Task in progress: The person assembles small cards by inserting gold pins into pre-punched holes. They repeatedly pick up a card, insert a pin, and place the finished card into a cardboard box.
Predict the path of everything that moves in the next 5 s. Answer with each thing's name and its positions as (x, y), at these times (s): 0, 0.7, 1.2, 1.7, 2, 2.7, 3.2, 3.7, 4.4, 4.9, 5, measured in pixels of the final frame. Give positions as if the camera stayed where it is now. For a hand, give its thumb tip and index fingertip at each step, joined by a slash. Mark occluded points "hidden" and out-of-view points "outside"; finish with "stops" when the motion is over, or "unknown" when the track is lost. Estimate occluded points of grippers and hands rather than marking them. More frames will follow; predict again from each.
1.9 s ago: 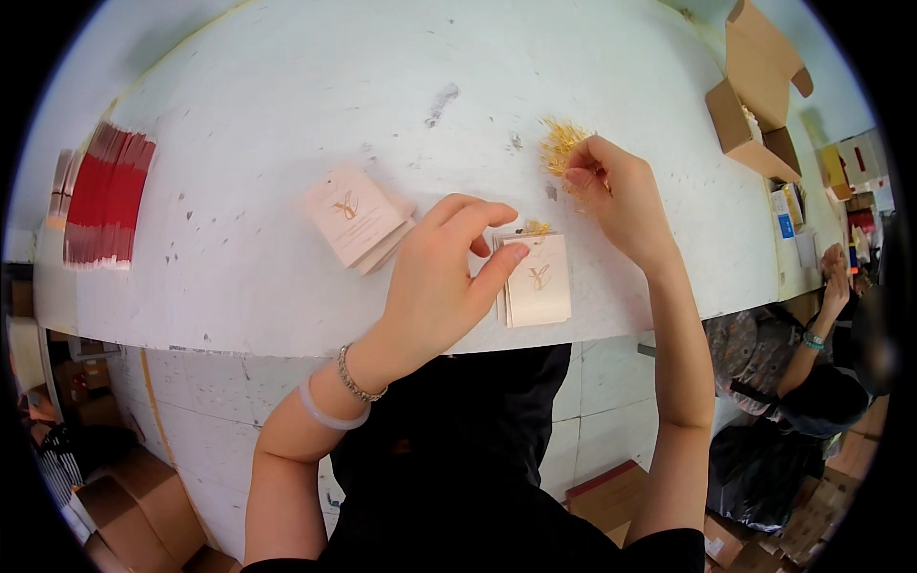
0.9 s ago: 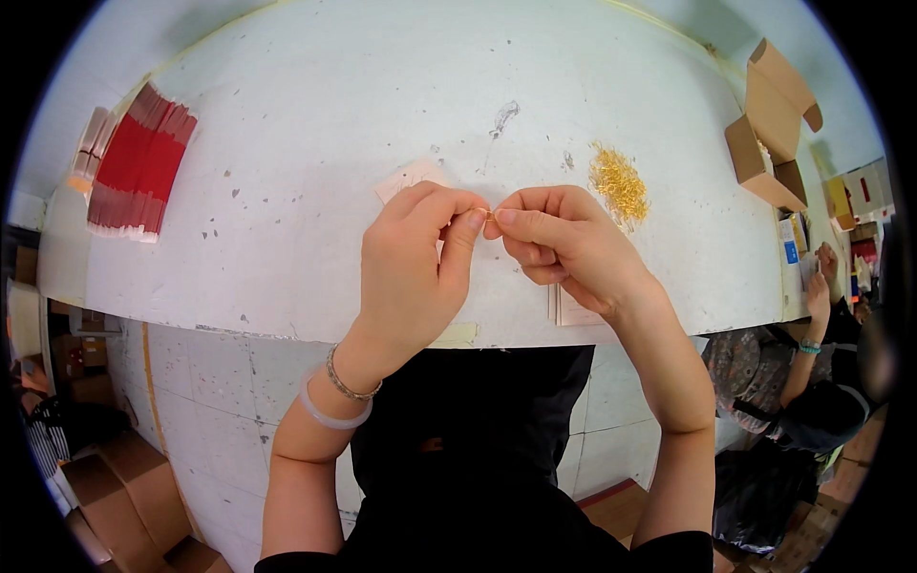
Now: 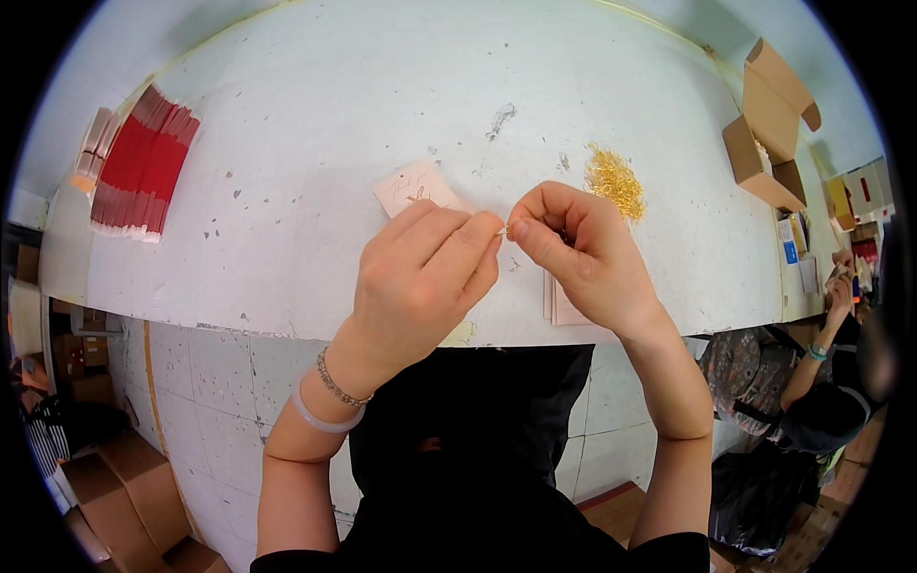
pale pink card with gold logo: (415, 191) (415, 191) (415, 191) (415, 191) (415, 191) (415, 191) (416, 200) (483, 198) (535, 203) (586, 276) (590, 287)
small bunch of gold pins: (506, 229) (510, 225) (515, 223) (517, 257) (522, 257) (527, 267) (517, 220) hidden hidden hidden hidden
left hand: (482, 236)/(491, 222) (494, 240)/(494, 234) (492, 229)/(504, 219) (497, 250)/(515, 256) (505, 258)/(518, 262) (508, 274)/(521, 283) (400, 200)/(368, 171) (458, 190)/(446, 173) (498, 210)/(500, 207) (554, 252)/(534, 265) (567, 271)/(552, 270)
right hand: (513, 222)/(515, 237) (522, 211)/(519, 231) (522, 221)/(522, 240) (519, 247)/(524, 247) (525, 252)/(525, 253) (533, 257)/(533, 265) (520, 210)/(523, 227) (512, 170)/(519, 186) (560, 176)/(566, 190) (601, 193)/(600, 207) (596, 212)/(600, 228)

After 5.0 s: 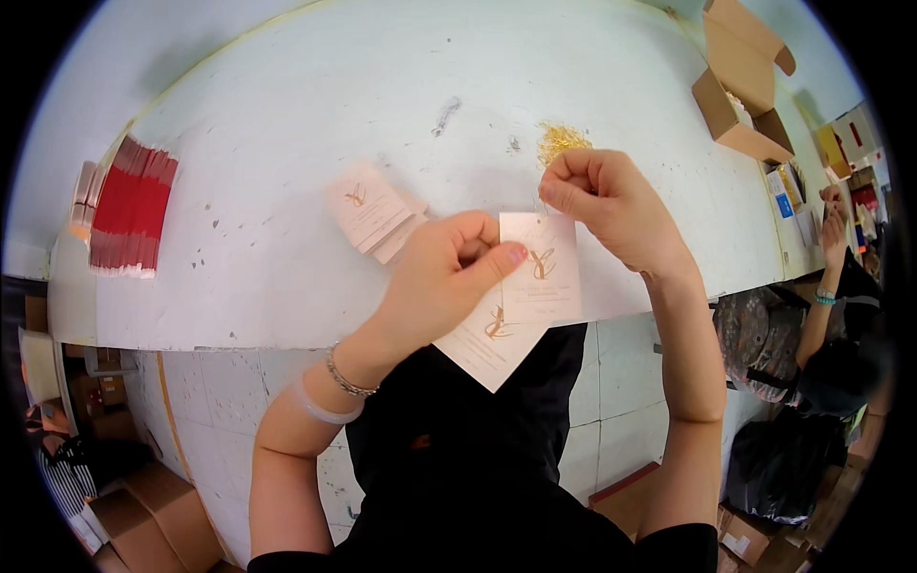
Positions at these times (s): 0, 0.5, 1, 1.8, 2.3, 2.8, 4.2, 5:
pale pink card with gold logo: (540, 266) (544, 269) (537, 289) stops
pale pink card with gold logo: (490, 337) (497, 333) (468, 337) (414, 244) (400, 298) (402, 299) (426, 300) (424, 308)
small bunch of gold pins: hidden hidden hidden (486, 222) (447, 233) (456, 210) (451, 233) (451, 231)
left hand: (517, 253)/(504, 255) (524, 267)/(510, 237) (489, 293)/(477, 241) (397, 223)/(408, 200) (406, 240)/(405, 220) (405, 240)/(407, 223) (421, 242)/(425, 238) (426, 237)/(428, 236)
right hand: (542, 189)/(551, 205) (542, 214)/(549, 221) (544, 213)/(548, 220) (493, 186)/(461, 200) (454, 209)/(446, 226) (469, 197)/(450, 214) (462, 228)/(473, 225) (459, 220)/(469, 229)

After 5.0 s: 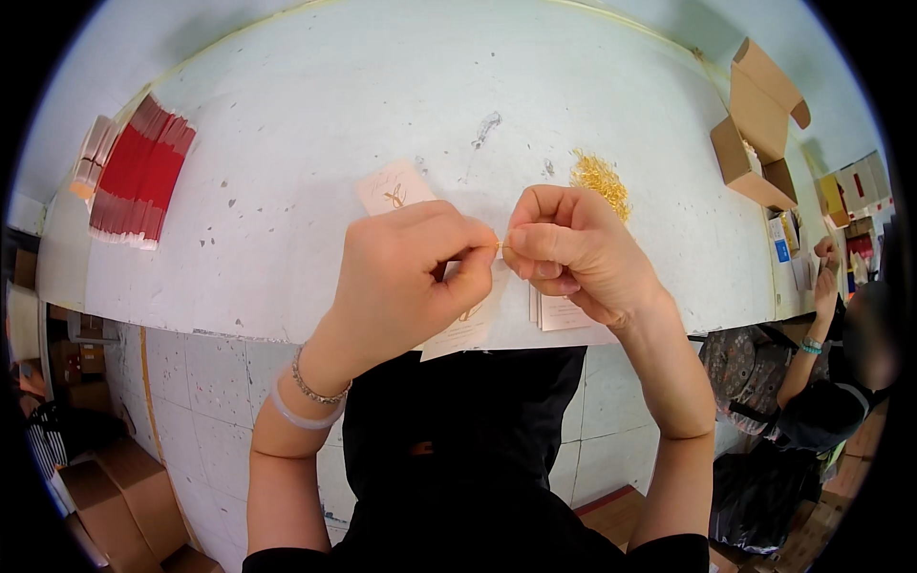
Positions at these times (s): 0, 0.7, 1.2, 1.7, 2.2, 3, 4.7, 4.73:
pale pink card with gold logo: (466, 318) (460, 310) (466, 318) (470, 311) (469, 310) (495, 285) (568, 307) (565, 302)
left hand: (475, 249)/(479, 249) (459, 260)/(482, 239) (466, 256)/(482, 249) (477, 257)/(490, 250) (481, 251)/(493, 237) (499, 227)/(486, 172) (569, 278)/(564, 262) (567, 276)/(562, 262)
right hand: (514, 238)/(521, 247) (510, 243)/(512, 259) (507, 250)/(516, 279) (506, 254)/(512, 277) (514, 255)/(534, 267) (519, 249)/(535, 269) (584, 248)/(585, 259) (582, 247)/(583, 256)

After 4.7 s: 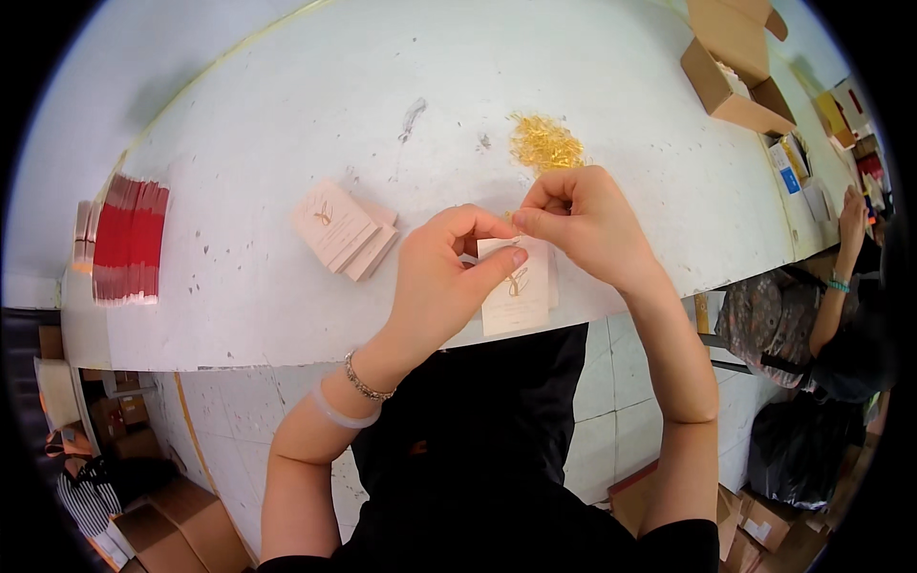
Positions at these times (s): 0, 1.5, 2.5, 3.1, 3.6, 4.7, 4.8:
pale pink card with gold logo: (334, 223) (334, 223) (344, 215) (363, 213) (375, 209) (382, 268) (380, 272)
small bunch of gold pins: hidden hidden (414, 225) (397, 245) (398, 242) (400, 228) (400, 230)
left hand: (517, 257)/(508, 242) (422, 225)/(395, 194) (340, 243)/(352, 227) (375, 241)/(376, 237) (366, 239)/(374, 234) (379, 233)/(385, 233) (377, 233)/(388, 232)
right hand: (524, 222)/(532, 231) (605, 208)/(586, 200) (420, 217)/(421, 229) (406, 240)/(409, 255) (408, 235)/(410, 248) (430, 233)/(413, 217) (434, 233)/(412, 216)

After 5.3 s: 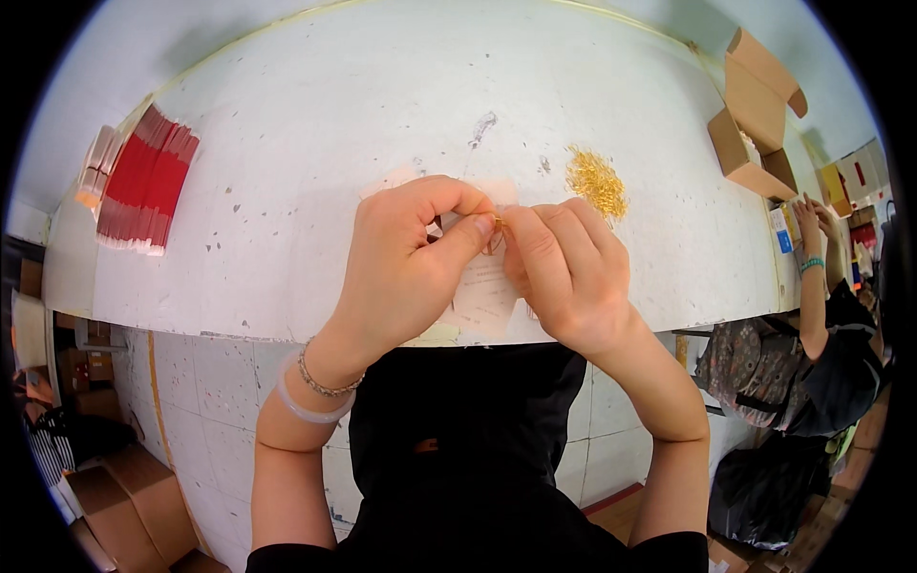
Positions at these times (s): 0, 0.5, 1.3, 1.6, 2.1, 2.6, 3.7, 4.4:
pale pink card with gold logo: (486, 265) (490, 265) (495, 245) (501, 240) (535, 256) (571, 286) (559, 300) (559, 300)
pale pink card with gold logo: hidden hidden hidden (472, 313) (501, 332) (522, 346) (469, 311) (470, 306)
small bunch of gold pins: (497, 219) (501, 217) hidden hidden hidden hidden (589, 205) (502, 252)
left hand: (481, 221)/(486, 227) (486, 222)/(491, 228) (485, 221)/(462, 212) (491, 228)/(456, 243) (522, 273)/(495, 268) (553, 287)/(545, 246) (466, 269)/(481, 252) (476, 265)/(487, 250)
right hand: (519, 232)/(518, 209) (525, 236)/(522, 203) (537, 200)/(539, 194) (539, 200)/(541, 195) (566, 219)/(562, 209) (574, 231)/(574, 218) (593, 198)/(569, 181) (507, 254)/(505, 241)

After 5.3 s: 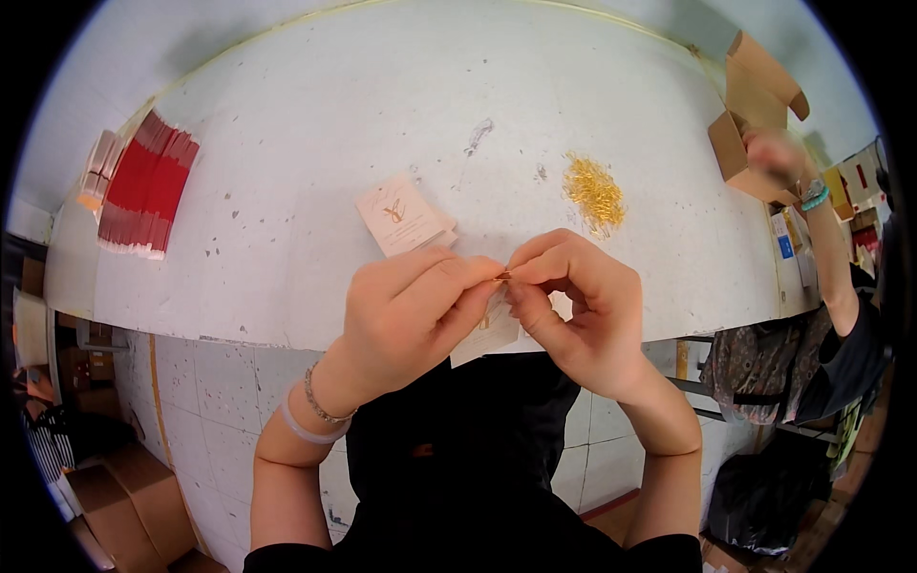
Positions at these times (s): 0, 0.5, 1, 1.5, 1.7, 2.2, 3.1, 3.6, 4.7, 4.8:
pale pink card with gold logo: (486, 328) (484, 330) (494, 323) (499, 270) (498, 271) (516, 272) (576, 308) (591, 349) (551, 300) (548, 299)
small bunch of gold pins: (506, 275) (508, 274) (510, 264) (504, 248) (507, 245) (531, 257) (570, 277) hidden (550, 247) (550, 247)
left hand: (478, 282)/(487, 269) (479, 279)/(485, 272) (482, 269)/(491, 259) (473, 266)/(469, 231) (476, 271)/(473, 246) (504, 277)/(524, 249) (539, 289)/(567, 272) (549, 346)/(590, 309) (532, 277)/(536, 249) (530, 277)/(536, 249)
right hand: (516, 284)/(516, 280) (512, 284)/(523, 280) (515, 278)/(523, 279) (524, 292)/(517, 259) (523, 289)/(522, 251) (544, 269)/(535, 245) (573, 278)/(566, 287) (592, 326)/(579, 336) (558, 278)/(565, 247) (563, 304)/(568, 247)

